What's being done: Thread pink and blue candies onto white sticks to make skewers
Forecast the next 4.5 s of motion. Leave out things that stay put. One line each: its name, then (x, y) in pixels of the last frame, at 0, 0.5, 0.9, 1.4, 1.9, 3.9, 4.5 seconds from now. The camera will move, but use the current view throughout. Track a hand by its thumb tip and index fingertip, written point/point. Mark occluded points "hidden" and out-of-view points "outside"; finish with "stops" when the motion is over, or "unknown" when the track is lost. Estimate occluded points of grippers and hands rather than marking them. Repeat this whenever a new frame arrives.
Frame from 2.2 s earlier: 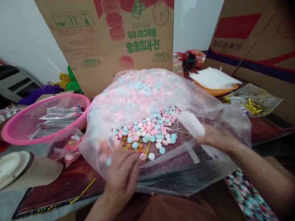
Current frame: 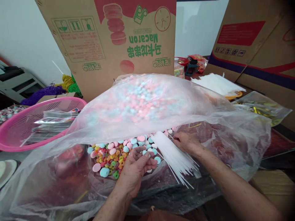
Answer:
white skewer stick: hidden hidden (161, 154) (151, 160) (149, 160) (177, 146) (153, 174)
blue macaron candy: (147, 153) (142, 158) (148, 156) (137, 160) (137, 160) (171, 146) (149, 172)
left hand: (150, 152)/(147, 149) (144, 159)/(142, 153) (146, 156)/(146, 152) (142, 163)/(139, 153) (141, 165)/(138, 155) (119, 194)/(116, 200) (131, 163)/(131, 162)
right hand: (177, 139)/(176, 142) (170, 132)/(168, 132) (154, 155)/(156, 157) (150, 169)/(141, 167) (157, 171)/(148, 160) (175, 154)/(178, 159) (158, 181)/(160, 190)

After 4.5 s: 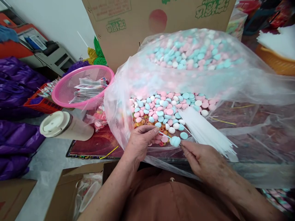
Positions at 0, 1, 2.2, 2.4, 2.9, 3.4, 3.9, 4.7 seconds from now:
white skewer stick: (180, 144) (192, 139) (182, 113) (190, 113) (184, 116) (185, 117) (189, 139) (190, 137)
blue macaron candy: (175, 141) (187, 136) (180, 107) (188, 107) (181, 108) (182, 110) (184, 136) (185, 135)
orange cereal ring: hidden hidden (177, 103) (187, 99) (179, 102) (180, 103) (177, 131) (179, 130)
pink and blue macaron candy: hidden hidden (169, 107) (177, 115) (172, 121) (174, 121) (164, 120) (166, 119)
left hand: (158, 128)/(157, 128) (163, 128)/(164, 128) (170, 114)/(171, 108) (178, 122)/(178, 110) (177, 126)/(171, 117) (173, 121)/(172, 116) (166, 121)/(162, 115) (168, 123)/(164, 115)
right hand: (186, 150)/(187, 158) (194, 144)/(191, 150) (177, 114)/(182, 122) (182, 114)/(184, 122) (176, 119)/(180, 122) (175, 122)/(174, 121) (194, 145)/(186, 144) (193, 143)/(189, 146)

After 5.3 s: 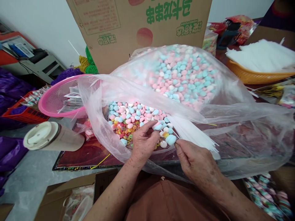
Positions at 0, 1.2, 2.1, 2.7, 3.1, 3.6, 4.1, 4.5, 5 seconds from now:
white skewer stick: (175, 143) (188, 139) (174, 146) (170, 155) (168, 155) (153, 122) (155, 128) (165, 137) (171, 146)
blue macaron candy: (171, 140) (185, 137) (171, 144) (166, 153) (164, 152) (150, 119) (152, 124) (160, 136) (168, 145)
orange cereal ring: (166, 135) (180, 135) (167, 143) (162, 151) (161, 150) (147, 118) (150, 120) (156, 134) (163, 143)
pink and blue macaron candy: (158, 126) (176, 132) (163, 139) (158, 147) (157, 146) (144, 116) (148, 117) (152, 130) (158, 140)
yellow cereal ring: hidden hidden hidden (148, 142) hidden hidden hidden (147, 127) (152, 138)
left hand: (159, 132)/(159, 122) (148, 133)/(146, 131) (144, 139)/(144, 136) (145, 141)/(144, 135) (148, 148)/(153, 141) (144, 125)/(145, 122) (146, 131)/(144, 126) (145, 135)/(141, 129) (146, 138)/(143, 129)
right hand: (180, 148)/(175, 151) (186, 146)/(184, 150) (172, 151)/(172, 157) (172, 159)/(172, 165) (169, 158)/(166, 162) (151, 124)/(152, 123) (148, 131)/(145, 130) (161, 142)/(166, 151) (173, 150)/(179, 159)

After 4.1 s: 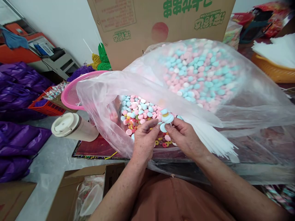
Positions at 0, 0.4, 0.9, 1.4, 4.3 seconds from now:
white skewer stick: (171, 123) (181, 133) (187, 143) (189, 147) hidden
blue macaron candy: (168, 118) (176, 131) (183, 141) (184, 144) hidden
orange cereal ring: (166, 115) (172, 129) (178, 138) (179, 142) hidden
pink and blue macaron candy: (165, 112) (167, 125) (173, 135) (174, 139) hidden
yellow cereal ring: hidden (162, 121) (166, 133) (168, 136) hidden
blue macaron candy: (163, 128) (157, 128) (158, 129) (157, 129) hidden
left hand: (162, 125)/(159, 121) (160, 130)/(155, 124) (160, 133)/(156, 124) (158, 133)/(156, 125) (160, 66)/(159, 69)
right hand: (165, 126)/(160, 125) (177, 137)/(181, 146) (189, 146)/(194, 156) (192, 151)/(197, 160) (220, 97)/(214, 88)

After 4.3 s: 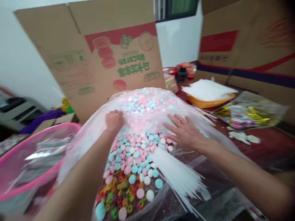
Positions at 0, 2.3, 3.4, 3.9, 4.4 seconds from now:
large clear plastic bag of candies: (145, 138) (136, 142) hidden (142, 131) (140, 132)
few loose white sticks: (205, 115) (205, 115) (193, 105) (195, 105) (198, 105)
right hand: (171, 139)/(165, 131) (101, 135)/(103, 136) (196, 110)/(198, 108) unknown

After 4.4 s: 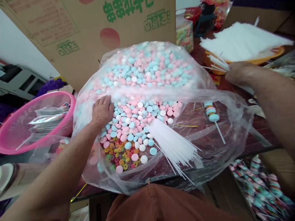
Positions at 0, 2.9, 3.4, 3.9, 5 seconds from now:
few loose white sticks: (219, 63) (185, 122) (185, 122) hidden hidden

